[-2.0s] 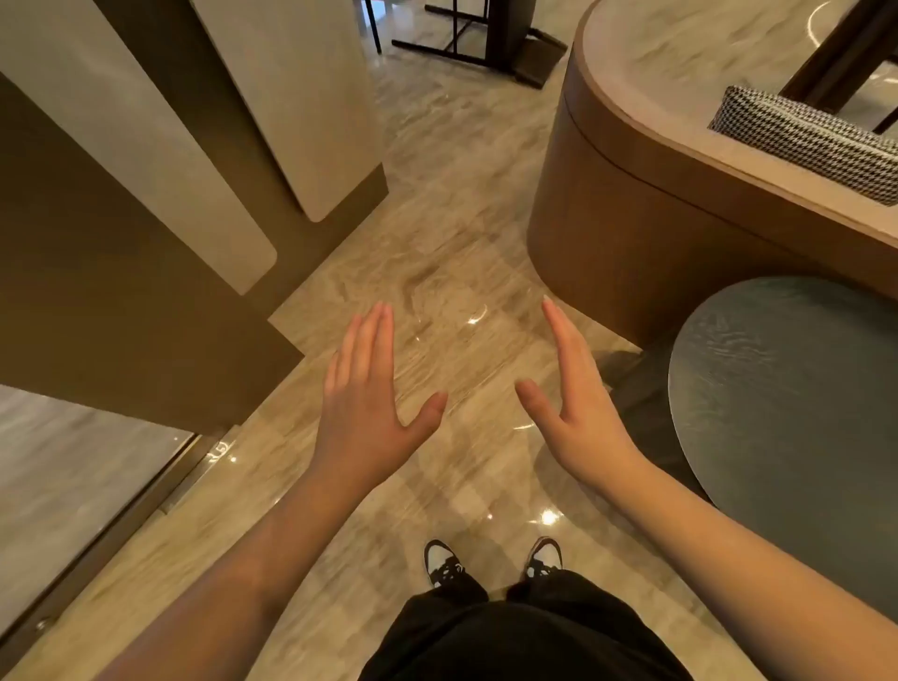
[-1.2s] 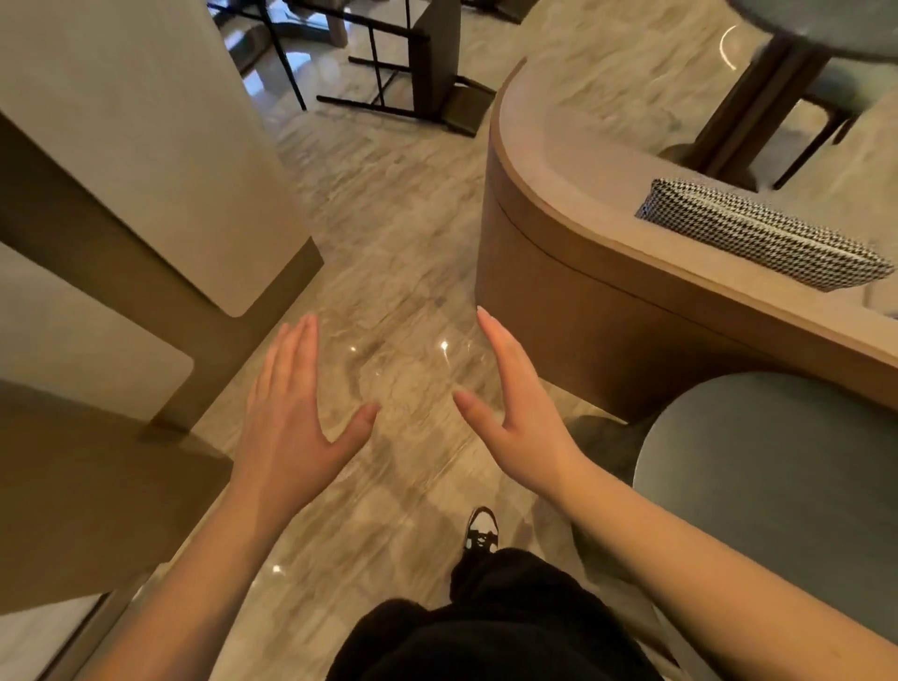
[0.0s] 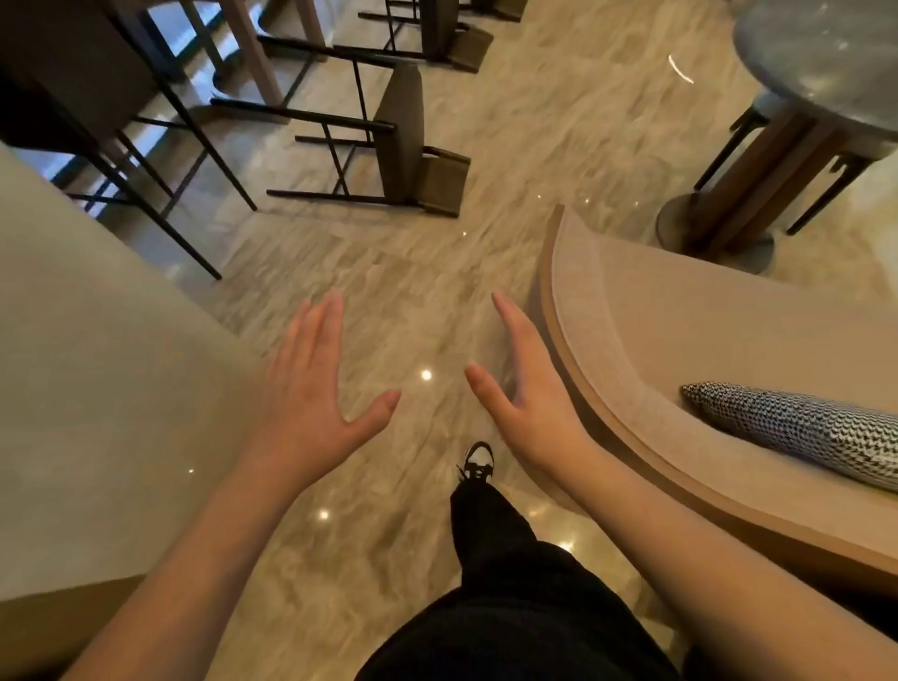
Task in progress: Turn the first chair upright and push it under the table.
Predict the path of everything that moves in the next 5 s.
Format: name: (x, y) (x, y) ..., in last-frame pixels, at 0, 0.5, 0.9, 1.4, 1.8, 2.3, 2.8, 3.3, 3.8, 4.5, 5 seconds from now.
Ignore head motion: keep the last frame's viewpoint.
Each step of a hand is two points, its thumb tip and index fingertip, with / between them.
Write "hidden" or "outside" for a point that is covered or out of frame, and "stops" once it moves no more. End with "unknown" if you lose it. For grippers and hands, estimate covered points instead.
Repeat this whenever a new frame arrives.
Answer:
left hand: (396, 387)/(335, 291) (422, 149)/(377, 88) (427, 29)/outside outside outside outside outside outside outside (455, 132)/(432, 124) (459, 183)/(441, 181)
right hand: (464, 360)/(497, 293) (474, 137)/(495, 109) (473, 23)/(494, 15) outside outside outside outside outside outside (462, 131)/(442, 126) (462, 179)/(444, 177)

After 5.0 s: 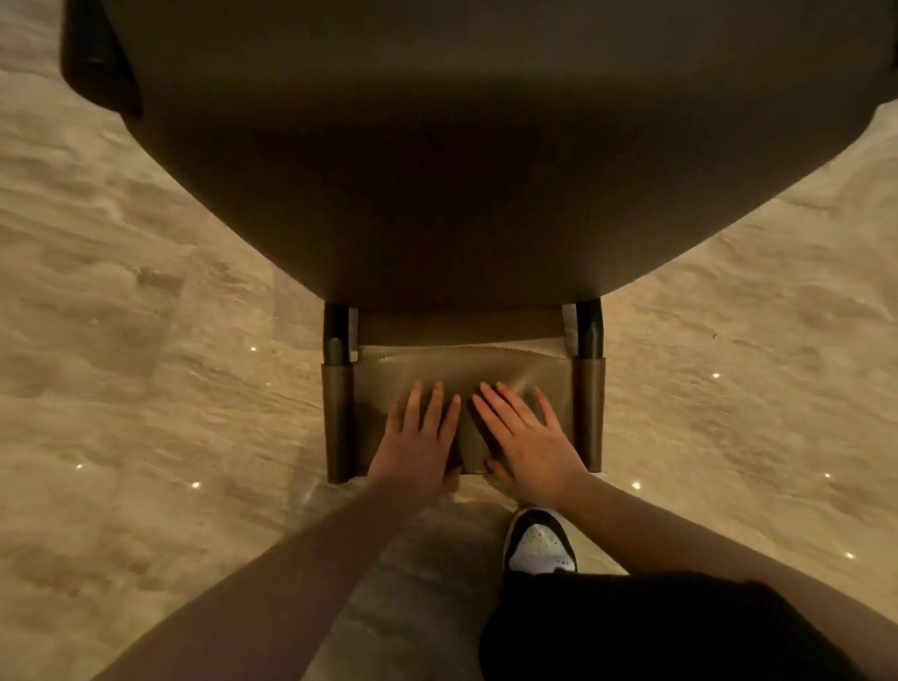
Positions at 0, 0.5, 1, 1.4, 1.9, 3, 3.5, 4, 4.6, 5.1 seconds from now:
brown bar chair with black legs: (470, 154) (470, 154) (470, 154) (483, 52) outside hidden hidden hidden hidden outside
left hand: (463, 459)/(454, 391) (449, 462)/(460, 401) (439, 471)/(463, 402) (417, 474)/(471, 373) outside unknown
right hand: (488, 463)/(479, 397) (491, 470)/(485, 406) (500, 462)/(478, 401) (551, 457)/(492, 365) outside unknown

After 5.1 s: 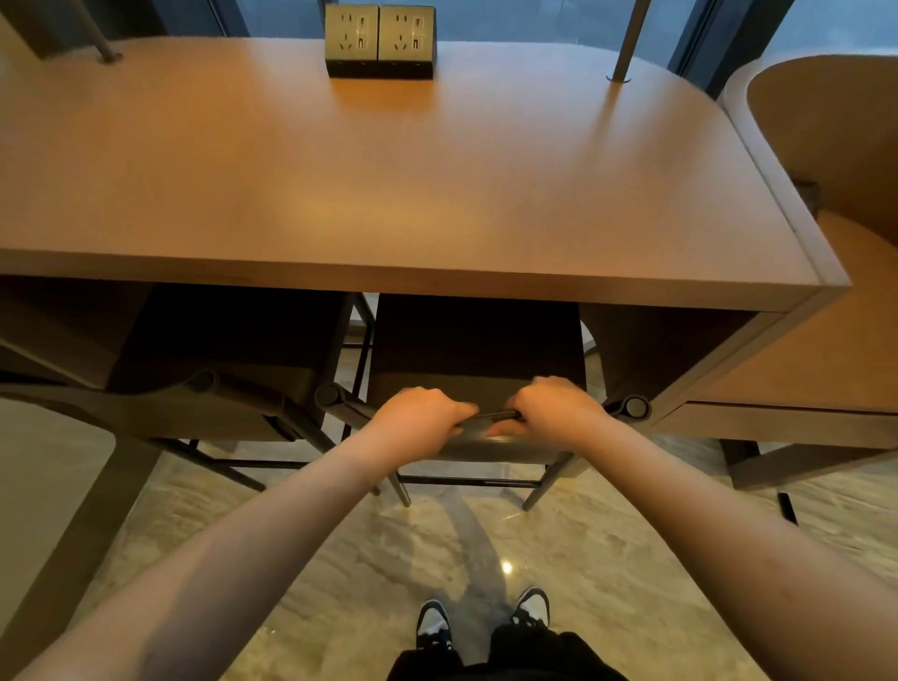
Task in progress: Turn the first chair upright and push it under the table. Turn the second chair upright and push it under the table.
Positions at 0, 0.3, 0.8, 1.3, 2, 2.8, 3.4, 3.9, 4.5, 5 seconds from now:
brown bar chair with black legs: (477, 368) (476, 369) (468, 351) stops
left hand: (456, 419)/(472, 411) (468, 425)/(478, 400) (488, 444)/(483, 366) (606, 571)/(606, 454) unknown
right hand: (482, 431)/(511, 428) (482, 428)/(508, 424) (486, 423)/(504, 355) (631, 581)/(698, 515) unknown

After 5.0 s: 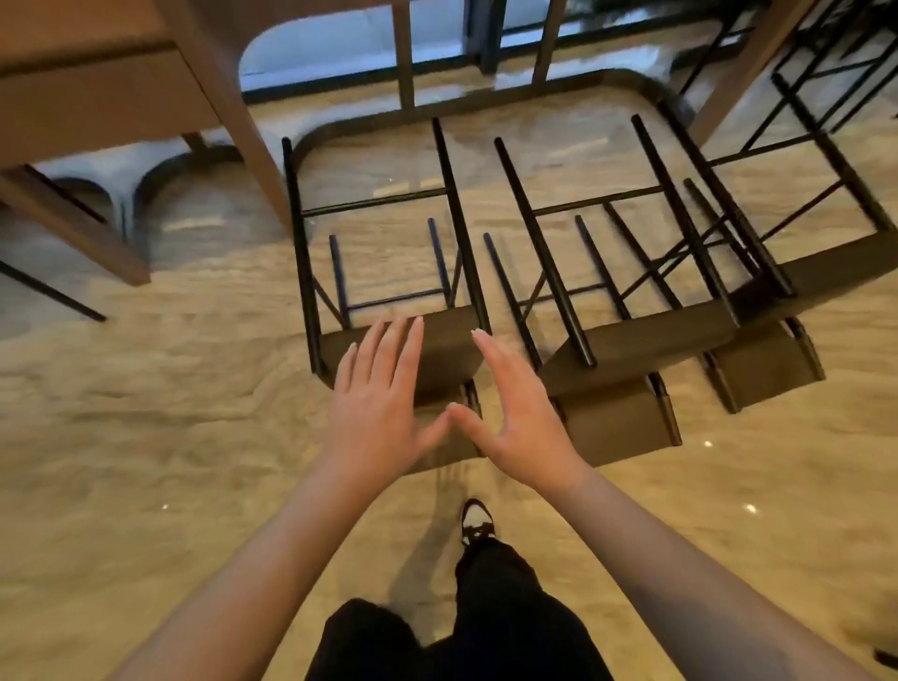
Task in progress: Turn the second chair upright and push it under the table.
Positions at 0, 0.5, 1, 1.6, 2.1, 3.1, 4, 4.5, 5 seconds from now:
brown bar chair with black legs: (404, 344) (404, 344) (404, 344) (406, 356) (405, 339) (370, 157) (334, 36) outside outside
left hand: (459, 408)/(414, 320) (431, 441)/(407, 398) (421, 468)/(409, 435) (415, 471)/(414, 441) (412, 473)/(417, 439) (367, 313)/(390, 284) (336, 137)/(331, 121) (305, 23)/(311, 13) outside
right hand: (449, 398)/(477, 327) (432, 434)/(442, 395) (433, 468)/(434, 437) (447, 459)/(432, 434) (457, 456)/(437, 430) (452, 288)/(422, 268) (402, 116)/(396, 109) outside/(374, 3) outside

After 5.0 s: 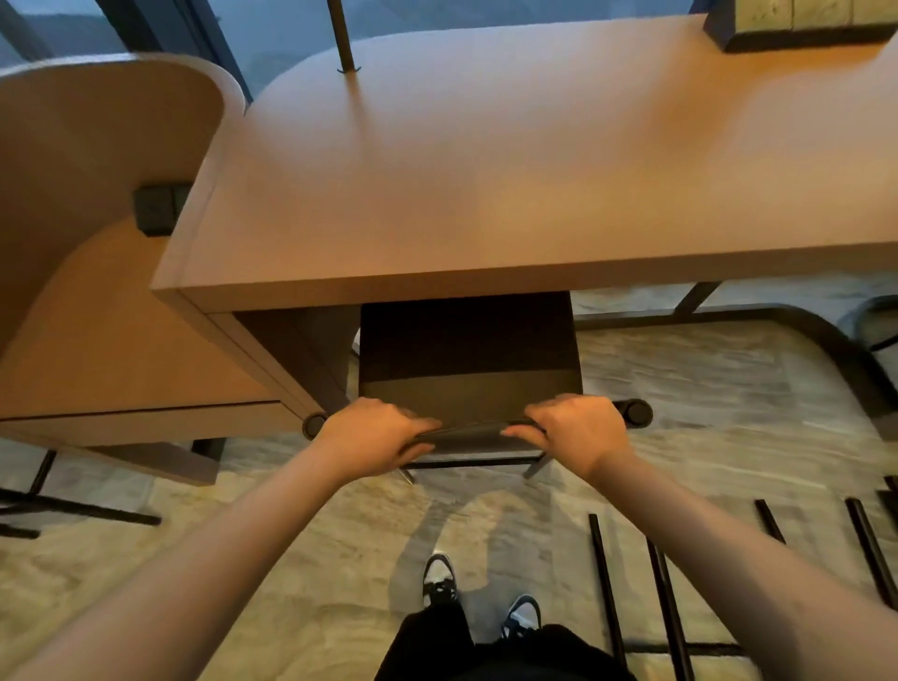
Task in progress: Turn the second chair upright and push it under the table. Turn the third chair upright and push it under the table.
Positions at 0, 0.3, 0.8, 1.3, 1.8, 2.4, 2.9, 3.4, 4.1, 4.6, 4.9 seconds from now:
left hand: (434, 442)/(445, 418) (433, 433)/(448, 415) (445, 401)/(454, 386) (447, 388)/(452, 374) (438, 415)/(445, 401) (543, 504)/(572, 413) outside unknown
right hand: (510, 431)/(549, 433) (506, 422)/(542, 425) (512, 385)/(546, 391) (517, 376)/(538, 371) (513, 405)/(543, 406) (565, 448)/(601, 387) outside unknown

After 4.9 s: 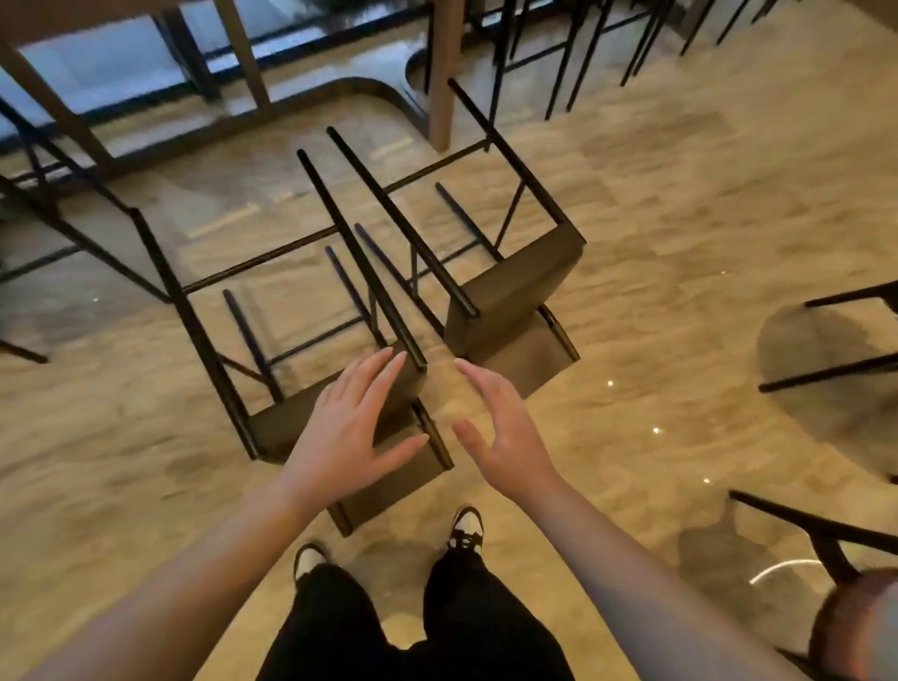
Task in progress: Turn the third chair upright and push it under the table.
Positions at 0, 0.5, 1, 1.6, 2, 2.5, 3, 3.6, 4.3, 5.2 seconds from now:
brown bar chair with black legs: (334, 414) (334, 414) (334, 414) (334, 414) (344, 407) (345, 399) (320, 369) (259, 259) (148, 116) outside
left hand: (424, 435)/(400, 348) (358, 528)/(295, 468) (365, 516)/(327, 485) (382, 503)/(375, 479) (386, 511)/(373, 481) (383, 510)/(377, 479) (372, 508)/(370, 473) (310, 440)/(319, 400) (204, 290)/(232, 261) (56, 41)/(74, 19)
right hand: (451, 409)/(460, 357) (407, 491)/(409, 436) (388, 489)/(387, 449) (399, 487)/(390, 459) (405, 498)/(395, 464) (418, 491)/(393, 470) (412, 478)/(385, 461) (380, 403)/(352, 383) (287, 250)/(276, 240) outside

